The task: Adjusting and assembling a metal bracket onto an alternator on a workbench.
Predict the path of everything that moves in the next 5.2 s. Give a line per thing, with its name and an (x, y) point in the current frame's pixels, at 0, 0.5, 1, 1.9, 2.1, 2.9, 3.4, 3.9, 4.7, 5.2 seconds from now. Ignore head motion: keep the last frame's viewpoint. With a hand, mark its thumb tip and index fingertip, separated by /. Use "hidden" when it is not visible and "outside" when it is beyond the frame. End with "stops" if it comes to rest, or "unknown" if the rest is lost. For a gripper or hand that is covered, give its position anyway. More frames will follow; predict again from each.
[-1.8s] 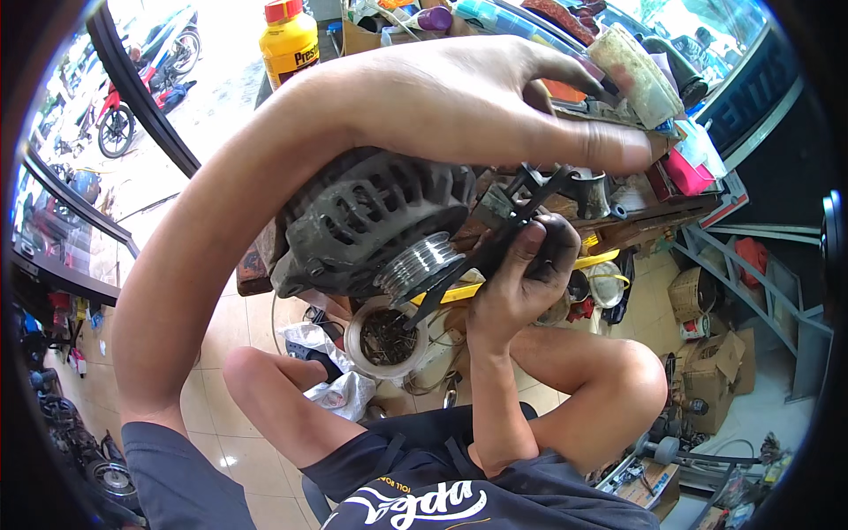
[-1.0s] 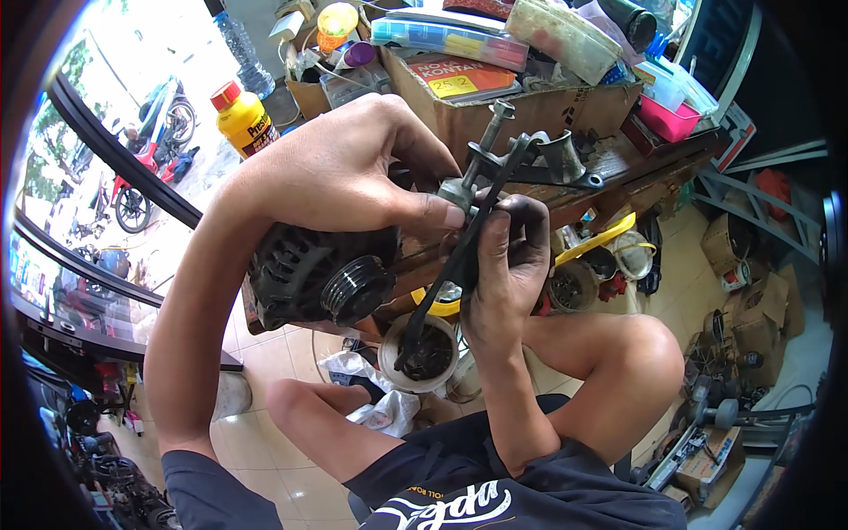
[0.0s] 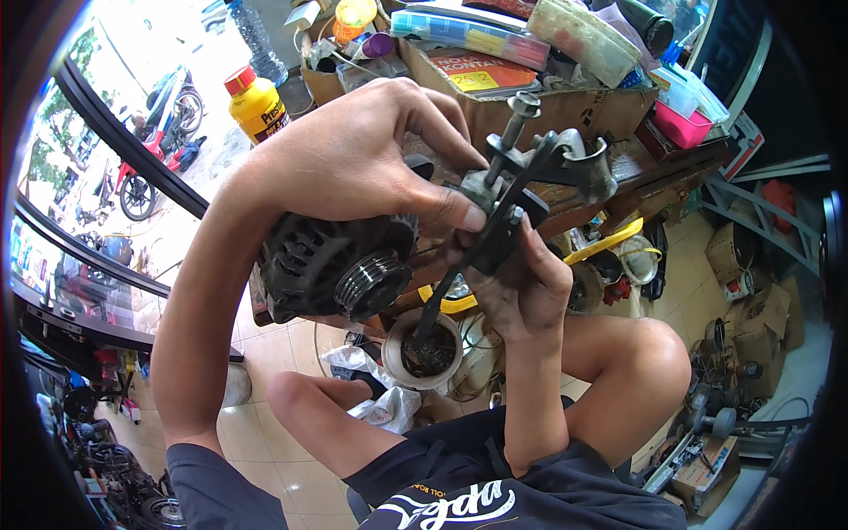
black metal bracket with adjuster bolt: (504, 208) (490, 200) (485, 201) (479, 202) (478, 200) (485, 199) (484, 223) (495, 234) (500, 219) (492, 228)
grey alternator with pulley: (338, 254) (344, 251) (342, 252) (345, 251) (329, 251) (378, 207) (367, 220) (391, 205) (390, 221) (370, 241)
left hand: (464, 230)/(470, 172) (410, 107)/(399, 107) (409, 122)/(411, 122) (402, 141)/(423, 109) (406, 135)/(423, 112) (389, 196)/(379, 159) (386, 223)/(384, 177) (384, 236)/(383, 187) (430, 263)/(391, 193) (399, 260)/(382, 191)
right hand: (531, 216)/(477, 191) (520, 208)/(475, 193) (515, 224)/(477, 205) (488, 231)/(474, 183) (486, 232)/(479, 188) (487, 225)/(482, 184) (480, 266)/(483, 199) (474, 279)/(497, 212) (518, 245)/(493, 208) (473, 272)/(493, 197)

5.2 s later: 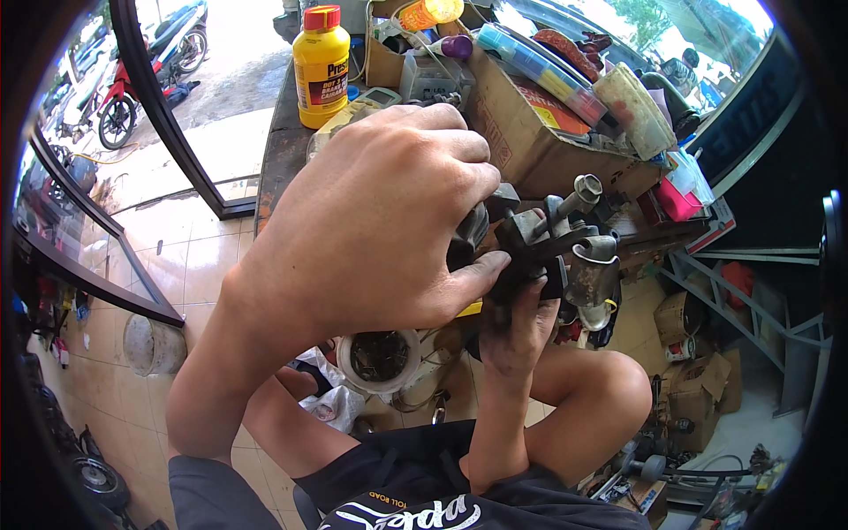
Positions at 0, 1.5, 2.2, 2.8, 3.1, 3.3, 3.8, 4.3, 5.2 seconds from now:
black metal bracket with adjuster bolt: (539, 249) (528, 240) (545, 238) (550, 243) (550, 243) (548, 245) (544, 247) (554, 236) (541, 249)
grey alternator with pulley: (469, 232) (451, 224) (491, 215) hidden hidden hidden hidden hidden (492, 207)
left hand: (471, 258)/(473, 187) (489, 268)/(487, 179) (472, 241)/(477, 183) (475, 231)/(476, 186) unknown
right hand: (524, 285)/(537, 222) (526, 263)/(523, 214) (540, 273)/(545, 225) (532, 278)/(547, 227) (538, 280)/(552, 225) (541, 281)/(550, 229) (548, 281)/(540, 242) (548, 264)/(533, 234) (529, 279)/(534, 225)

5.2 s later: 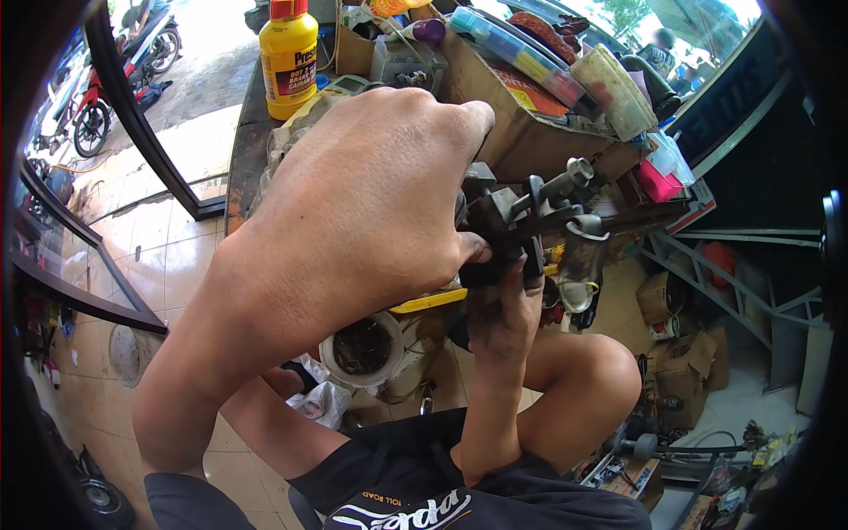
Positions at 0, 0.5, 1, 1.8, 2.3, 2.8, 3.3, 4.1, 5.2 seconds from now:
black metal bracket with adjuster bolt: (519, 233) (503, 244) (530, 254) (490, 318) (433, 355) (439, 366) (440, 351) (459, 347) (439, 352)
grey alternator with pulley: (466, 192) (439, 196) (380, 204) (356, 202) stops
left hand: (459, 235)/(449, 154) (458, 231)/(445, 152) (454, 241)/(487, 149) (501, 336)/(482, 308) (454, 373)/(432, 346) (440, 372)/(418, 356) (444, 363)/(423, 351) (454, 365)/(437, 341) (417, 353)/(408, 343)
right hand: (509, 265)/(512, 209) (531, 266)/(500, 219) (557, 263)/(531, 225) (510, 322)/(474, 302) (461, 358)/(430, 338) (446, 360)/(423, 359) (457, 358)/(452, 344) (445, 364)/(436, 338) (456, 363)/(453, 344)

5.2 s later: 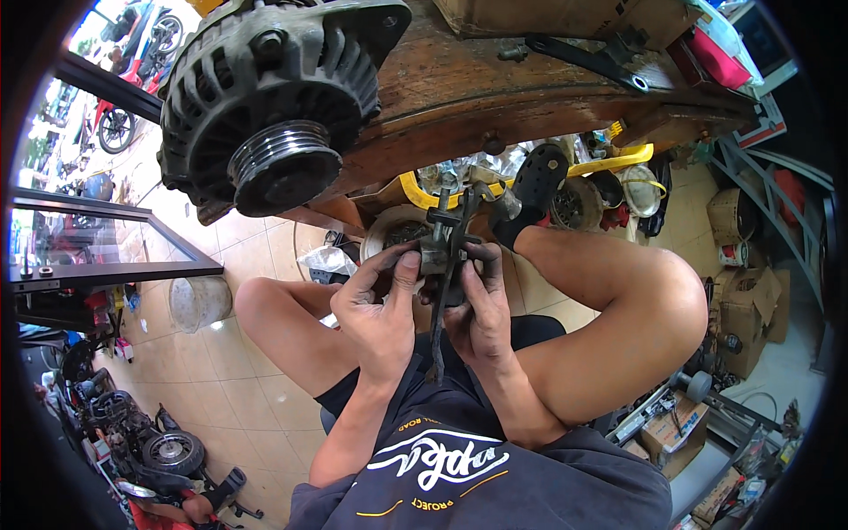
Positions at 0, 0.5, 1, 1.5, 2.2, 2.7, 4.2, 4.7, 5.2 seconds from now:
black metal bracket with adjuster bolt: (448, 254) (474, 239) (460, 232) (521, 216) (557, 202) (556, 206) (558, 202) (557, 205) (546, 214)
left hand: (415, 255)/(410, 245) (474, 280)/(458, 244) (462, 271)/(462, 255) (500, 260)/(493, 235) (531, 241)/(512, 161) (527, 238)/(519, 176) (524, 240)/(513, 192) (526, 245)/(521, 200) (502, 206)/(523, 180)
right hand: (471, 268)/(469, 244) (491, 255)/(483, 227) (467, 262)/(478, 236) (534, 231)/(544, 219) (555, 233)/(582, 209) (545, 227)/(574, 218) (552, 232)/(575, 220) (553, 224)/(573, 209) (545, 237)/(567, 221)

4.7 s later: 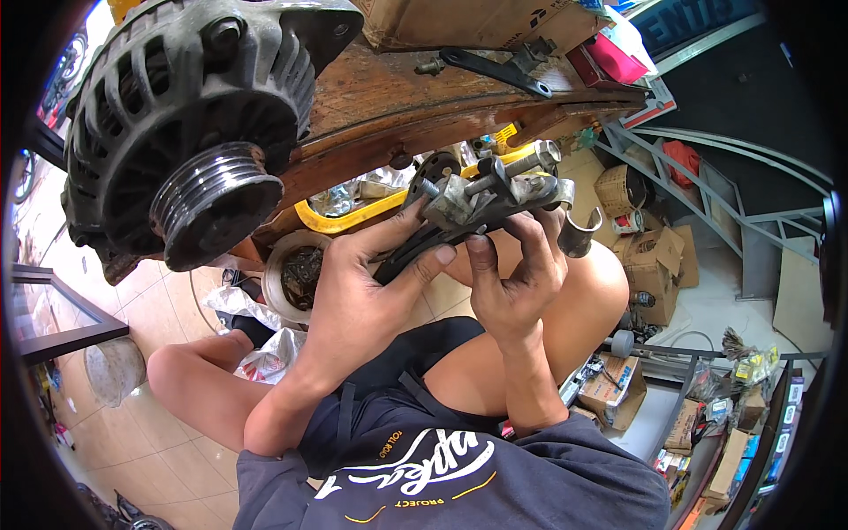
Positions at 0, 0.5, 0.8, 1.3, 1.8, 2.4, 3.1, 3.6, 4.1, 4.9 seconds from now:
black metal bracket with adjuster bolt: (474, 212) (463, 222) (465, 226) (451, 209) (442, 212) (443, 217) (440, 215) (430, 219) (431, 221) (429, 212)
left hand: (451, 255)/(436, 212) (427, 221)/(437, 193) (433, 240)/(427, 204) (422, 253)/(407, 204) (416, 252)/(414, 182) (420, 255)/(412, 183) (419, 252)/(400, 183) (418, 247)/(387, 174) (419, 252)/(396, 187) (425, 244)/(401, 188)
right hand: (472, 231)/(491, 214) (461, 244)/(483, 226) (452, 251)/(476, 230) (581, 199)/(575, 163) (516, 185)/(532, 171) (516, 204)/(526, 177) (522, 207)/(524, 171) (521, 218)/(523, 193) (516, 221)/(522, 196) (556, 222)/(541, 208)

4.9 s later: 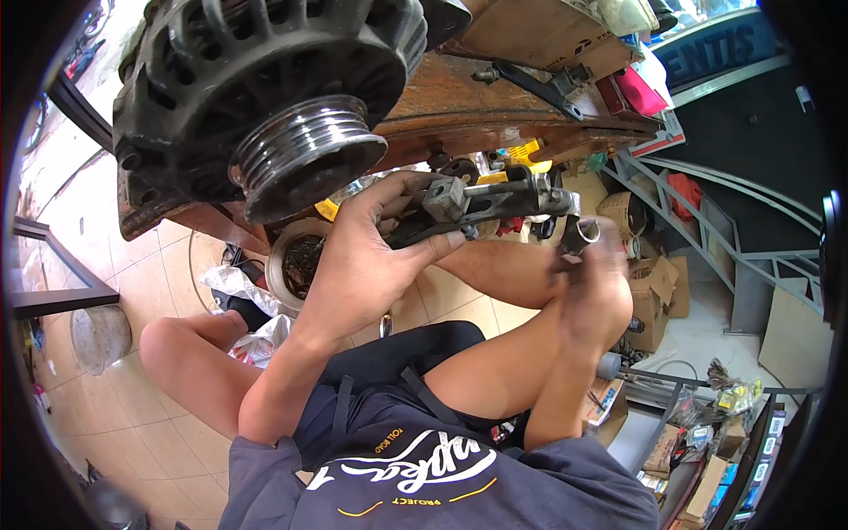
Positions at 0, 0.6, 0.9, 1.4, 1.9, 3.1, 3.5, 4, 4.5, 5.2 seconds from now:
black metal bracket with adjuster bolt: (466, 212) (467, 212) (478, 224) (466, 217) (560, 192) (505, 113) (510, 94) (510, 100) (502, 97) (468, 66)
grey alternator with pulley: (265, 82) (265, 82) (265, 82) (265, 82) (265, 82) (284, 94) (289, 92) (296, 96) (287, 102) (256, 96)
left hand: (461, 242)/(440, 185) (463, 243)/(441, 194) (471, 258)/(451, 209) (465, 255)/(445, 209) (557, 262)/(533, 175) outside outside outside outside outside
right hand: (579, 236)/(565, 221) (461, 246)/(479, 225) (481, 240)/(469, 248) (460, 246)/(459, 248) (526, 235)/(526, 146) (497, 129)/(507, 82) (501, 122)/(498, 76) (510, 122)/(504, 74) (496, 123)/(492, 86) (471, 101)/(466, 70)

